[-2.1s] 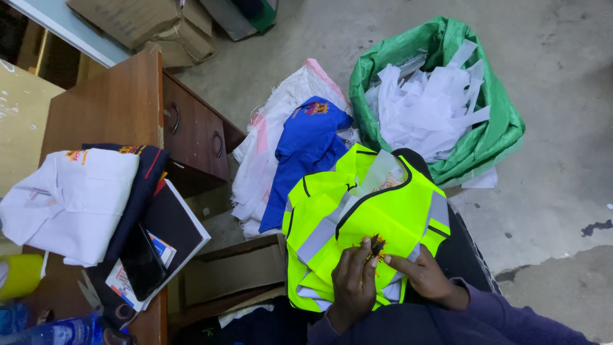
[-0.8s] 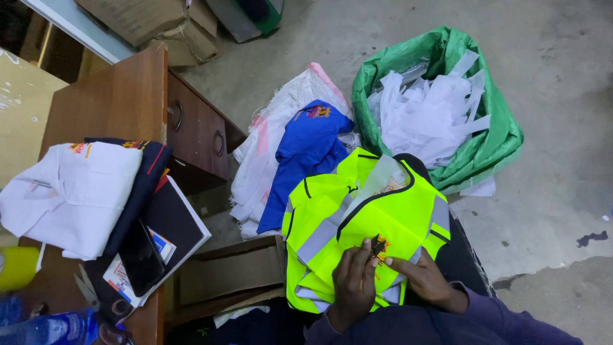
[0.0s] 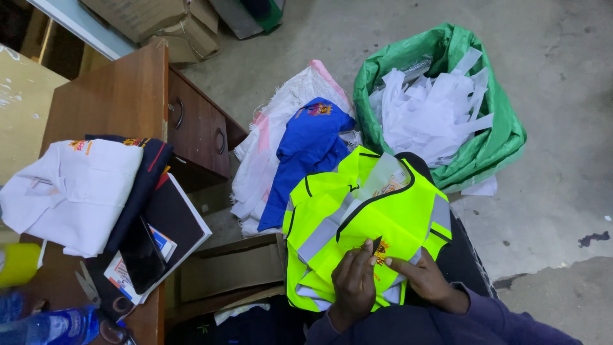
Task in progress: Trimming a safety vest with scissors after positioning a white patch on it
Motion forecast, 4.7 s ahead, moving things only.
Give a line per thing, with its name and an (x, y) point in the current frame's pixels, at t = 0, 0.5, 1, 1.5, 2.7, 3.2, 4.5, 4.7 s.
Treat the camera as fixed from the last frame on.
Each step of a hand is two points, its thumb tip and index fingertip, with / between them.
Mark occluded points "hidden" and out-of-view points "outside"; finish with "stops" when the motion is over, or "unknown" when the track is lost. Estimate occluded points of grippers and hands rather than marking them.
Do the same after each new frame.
small black thread snips: (374, 247) (377, 250) (376, 249) (375, 248) (374, 244) (373, 244) (363, 256) (362, 254)
right hand: (385, 263)/(380, 249) (388, 260)/(383, 245) (387, 259)/(381, 246) (386, 260)/(381, 246) (388, 252)/(380, 235) (386, 254)/(380, 237) (403, 235)/(391, 221) (398, 241)/(388, 226)

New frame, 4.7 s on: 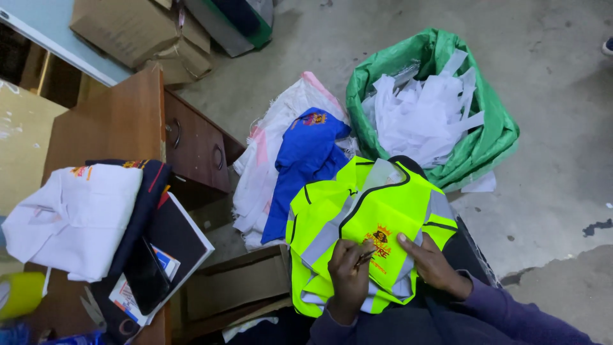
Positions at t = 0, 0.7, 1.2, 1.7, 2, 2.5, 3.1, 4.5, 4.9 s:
small black thread snips: (364, 257) (345, 246) (381, 249) (377, 252) (384, 247) (373, 246) (381, 249) (378, 247) (384, 250)
left hand: (369, 247)/(371, 243) (355, 239)/(361, 233) (381, 245)/(383, 243) (381, 248)/(379, 233) (375, 249)/(382, 240) (375, 252)/(371, 229) (382, 255)/(376, 232) (377, 255)/(372, 235) (385, 255)/(380, 242)

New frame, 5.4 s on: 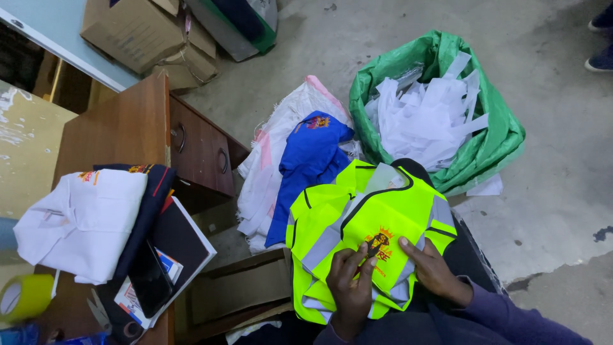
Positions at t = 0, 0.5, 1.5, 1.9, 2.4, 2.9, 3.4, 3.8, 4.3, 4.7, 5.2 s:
small black thread snips: (370, 254) (367, 255) (375, 250) (373, 258) (373, 255) (371, 255) (369, 255) (365, 252) (365, 262) (375, 289) (321, 267)
left hand: (372, 258)/(366, 245) (368, 258)/(363, 247) (374, 260)/(368, 236) (375, 262)/(369, 242) (374, 262)/(368, 244) (373, 259)/(370, 246) (369, 259)/(365, 244) (367, 255)/(361, 240) (369, 264)/(364, 245) (395, 304)/(389, 271) (331, 258)/(323, 239)
right hand: (404, 252)/(396, 236) (400, 247)/(391, 232) (400, 244)/(389, 229) (397, 246)/(383, 236) (395, 251)/(381, 238) (393, 252)/(377, 239) (393, 252)/(377, 240) (389, 273)/(381, 241) (419, 256)/(400, 242) (405, 243)/(393, 229) (414, 233)/(399, 222)

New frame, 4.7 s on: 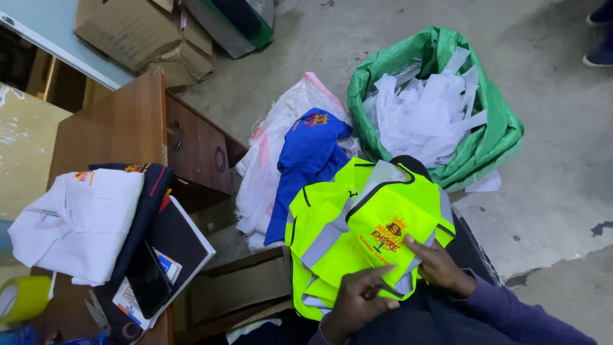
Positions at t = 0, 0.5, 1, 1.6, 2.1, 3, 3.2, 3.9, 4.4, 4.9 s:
small black thread snips: (375, 286) (321, 264) (351, 259) (371, 254) (365, 250) (383, 259) (387, 261) (393, 312) (327, 256) (384, 276)
left hand: (396, 300)/(390, 267) (331, 255)/(322, 235) (358, 251)/(353, 240) (373, 260)/(364, 241) (368, 255)/(359, 239) (386, 267)/(380, 247) (389, 269)/(383, 248) (392, 323)/(416, 309) (331, 253)/(333, 232) (403, 279)/(385, 242)
right hand: (405, 238)/(393, 224) (414, 229)/(399, 217) (414, 231)/(397, 225) (420, 227)/(402, 219) (417, 231)/(400, 225) (409, 245)/(395, 233) (406, 244)/(389, 232) (408, 241)/(392, 232) (404, 243)/(393, 226) (420, 187)/(412, 164)

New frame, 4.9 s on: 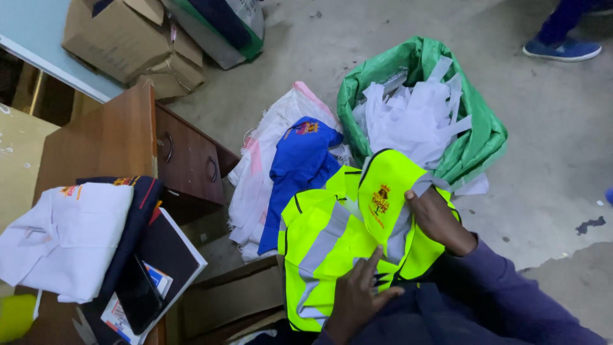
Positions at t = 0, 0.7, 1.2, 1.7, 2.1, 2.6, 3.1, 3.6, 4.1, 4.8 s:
neon yellow safety vest: (359, 238) (326, 248) (310, 258) (338, 248) (373, 243) (367, 243) (367, 245) (367, 246) (365, 244) (362, 244)
small black thread snips: (376, 281) (266, 318) (214, 326) (140, 276) (283, 254) (378, 268) (386, 266) stops
left hand: (395, 283)/(377, 247) (285, 278)/(287, 280) (228, 309)/(232, 287) (158, 254)/(170, 249) (288, 259)/(290, 255) (381, 276)/(374, 248) (382, 273)/(382, 257) (383, 273)/(383, 257) (383, 273)/(384, 258) (386, 269)/(386, 261)
right hand: (408, 191)/(400, 169) (401, 197)/(397, 177) (362, 184)/(353, 175) (431, 211)/(406, 217) (423, 238)/(403, 224) (408, 233)/(392, 224) (406, 244)/(395, 243) (403, 245)/(393, 245) (404, 245)/(394, 243) (399, 247)/(393, 249)

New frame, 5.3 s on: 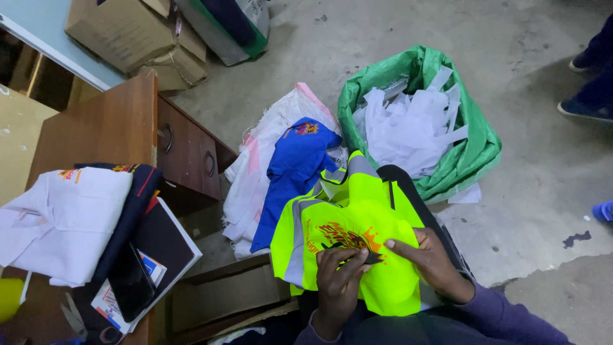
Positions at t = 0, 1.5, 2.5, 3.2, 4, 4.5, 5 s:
left hand: (369, 263)/(367, 251) (370, 262)/(366, 248) (372, 263)/(368, 252) (364, 258)/(360, 246) (360, 258)/(354, 244) (365, 261)/(359, 246) (364, 257)/(360, 248)

